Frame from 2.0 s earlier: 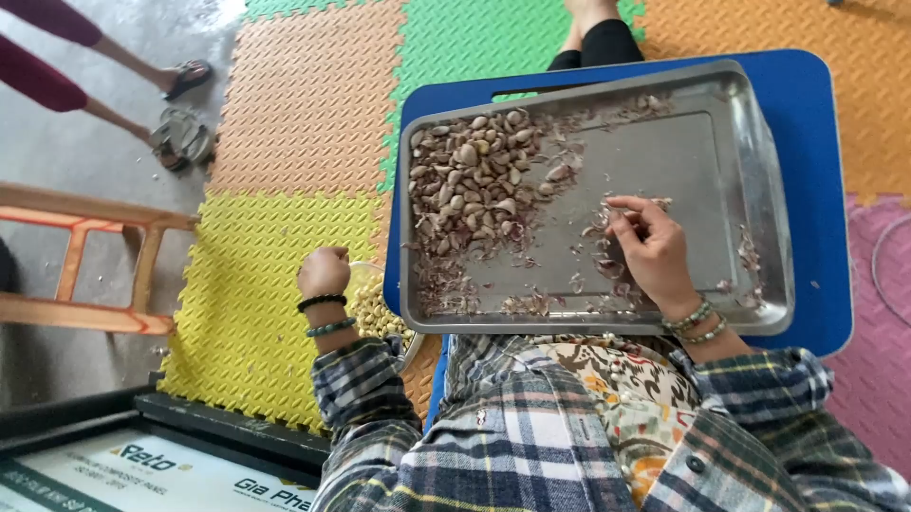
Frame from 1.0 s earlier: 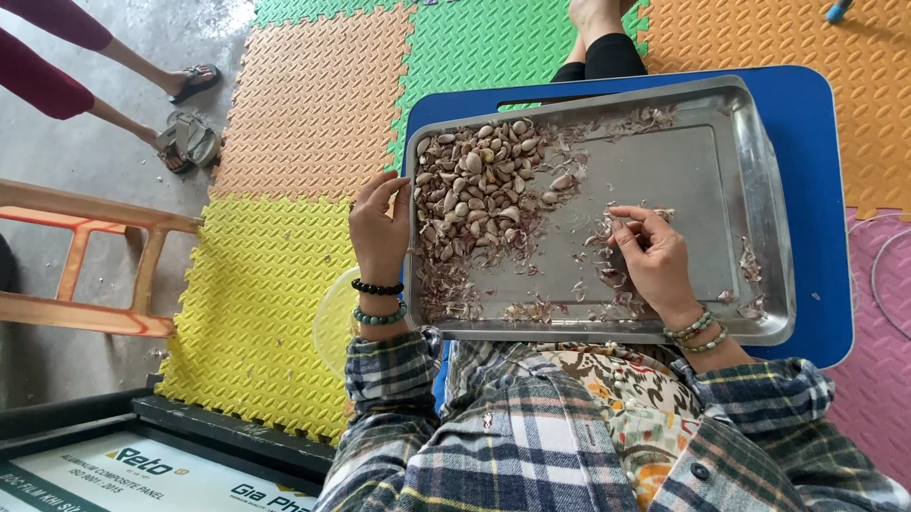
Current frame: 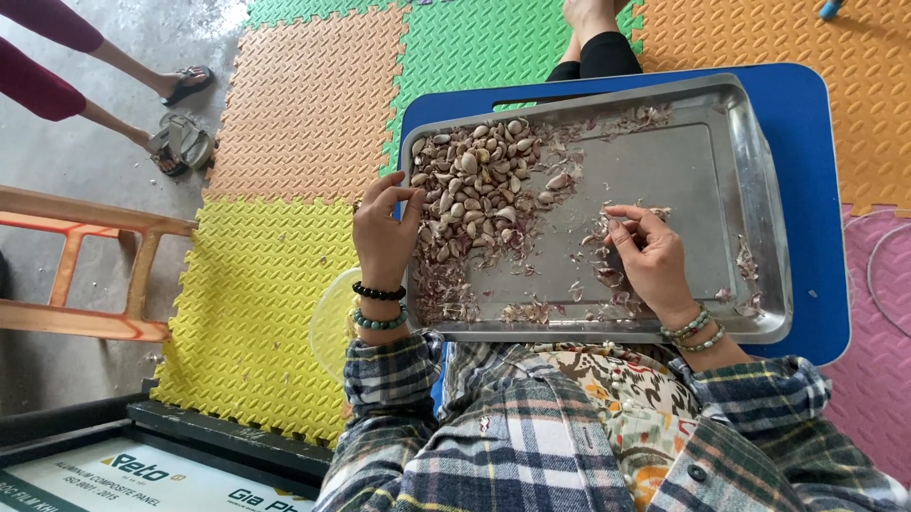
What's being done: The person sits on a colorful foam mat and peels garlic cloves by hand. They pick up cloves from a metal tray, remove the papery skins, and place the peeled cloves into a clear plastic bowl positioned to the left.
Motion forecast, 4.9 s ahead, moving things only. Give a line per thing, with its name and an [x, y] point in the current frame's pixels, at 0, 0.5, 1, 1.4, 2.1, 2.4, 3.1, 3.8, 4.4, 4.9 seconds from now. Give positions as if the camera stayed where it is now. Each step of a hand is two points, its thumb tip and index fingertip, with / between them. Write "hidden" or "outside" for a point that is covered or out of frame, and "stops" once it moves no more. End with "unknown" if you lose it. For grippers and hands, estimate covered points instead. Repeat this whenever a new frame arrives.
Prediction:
garlic clove: [545, 196] [545, 196] hidden hidden [604, 206] [613, 200] [621, 202] [624, 206] [615, 214] [587, 221]
left hand: [421, 193]/[418, 192] [479, 201]/[479, 193] [549, 196]/[549, 195] [565, 198]/[564, 190] [596, 214]/[599, 203] [589, 212]/[587, 193] [599, 218]/[596, 208] [597, 220]/[596, 217] [591, 227]/[587, 226] [588, 232]/[582, 233]
right hand: [612, 223]/[606, 212] [613, 217]/[612, 211] [614, 219]/[606, 206] [615, 217]/[609, 205] [620, 213]/[610, 205] [619, 215]/[615, 199] [610, 218]/[603, 210] [611, 221]/[604, 217] [602, 226]/[596, 222] [596, 229]/[590, 224]

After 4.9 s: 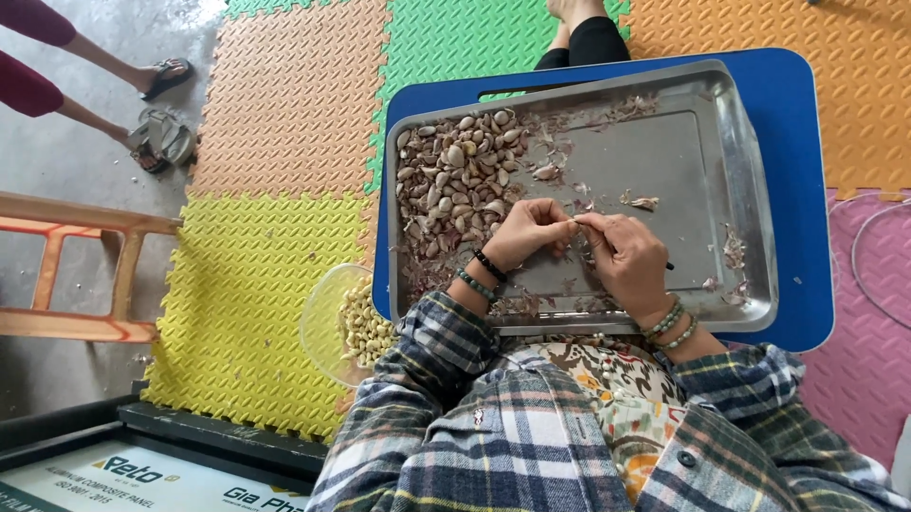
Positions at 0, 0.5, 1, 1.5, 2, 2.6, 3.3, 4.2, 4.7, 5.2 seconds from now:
garlic clove: [572, 223] [583, 216] [583, 217] [585, 214] [586, 212] [585, 212] [592, 214] [582, 211] [590, 212] [595, 218]
small black-handled knife: [613, 245] [621, 237] [624, 241] [638, 238] stops
left hand: [576, 226]/[571, 227] [585, 218]/[582, 210] [583, 223]/[576, 221] [593, 259]/[586, 251] [581, 217]/[582, 203] [580, 218]/[574, 206] [588, 224]/[581, 212] [578, 214]/[582, 203] [582, 217]/[587, 206] [585, 224]/[586, 210]
right hand: [584, 224]/[578, 219] [597, 217]/[590, 212] [598, 217]/[593, 214] [610, 210]/[603, 203] [605, 214]/[603, 201] [601, 214]/[593, 207] [608, 215]/[601, 210] [615, 213]/[615, 202] [604, 215]/[598, 210] [610, 214]/[603, 211]

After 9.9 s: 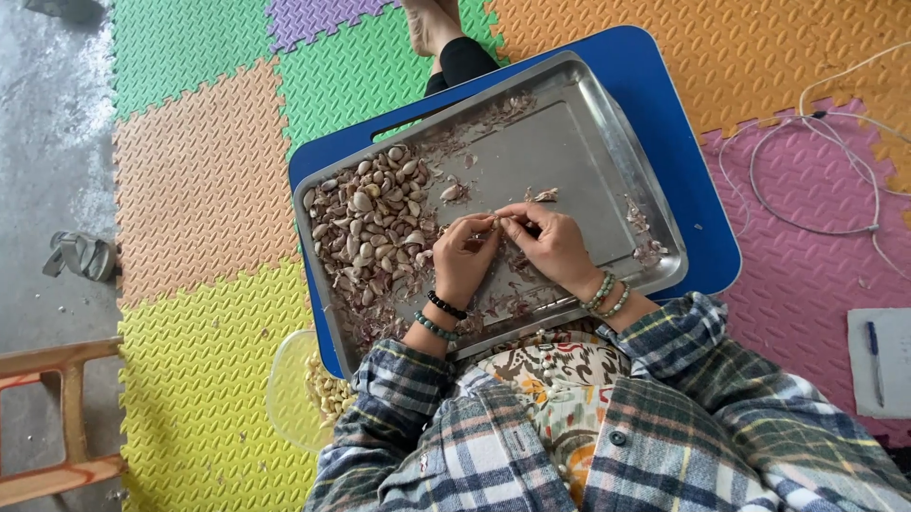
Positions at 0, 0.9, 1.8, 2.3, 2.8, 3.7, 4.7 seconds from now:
left hand: [498, 229]/[490, 223] [508, 233]/[501, 226] [489, 217]/[488, 204] stops

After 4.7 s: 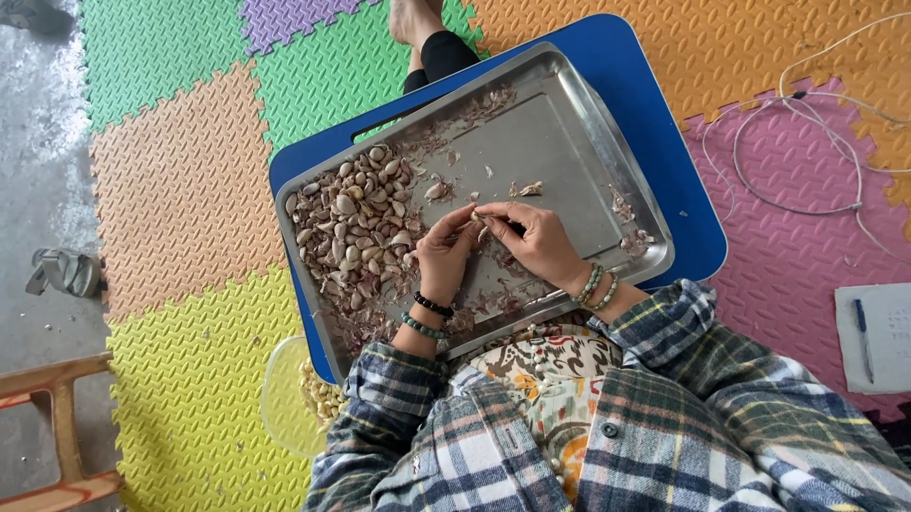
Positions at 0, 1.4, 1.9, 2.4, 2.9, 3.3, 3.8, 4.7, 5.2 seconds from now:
small black-handled knife: [517, 228] [516, 228] [521, 223] [517, 224] [520, 220] [518, 227] [521, 229] [530, 215] [519, 225]
right hand: [482, 217]/[474, 209] [485, 220]/[476, 215] [499, 212]/[486, 208] [492, 220]/[484, 202] [497, 211]/[490, 197] [488, 220]/[481, 212] [489, 216]/[481, 213] [510, 202]/[498, 196] [491, 215]/[483, 212]

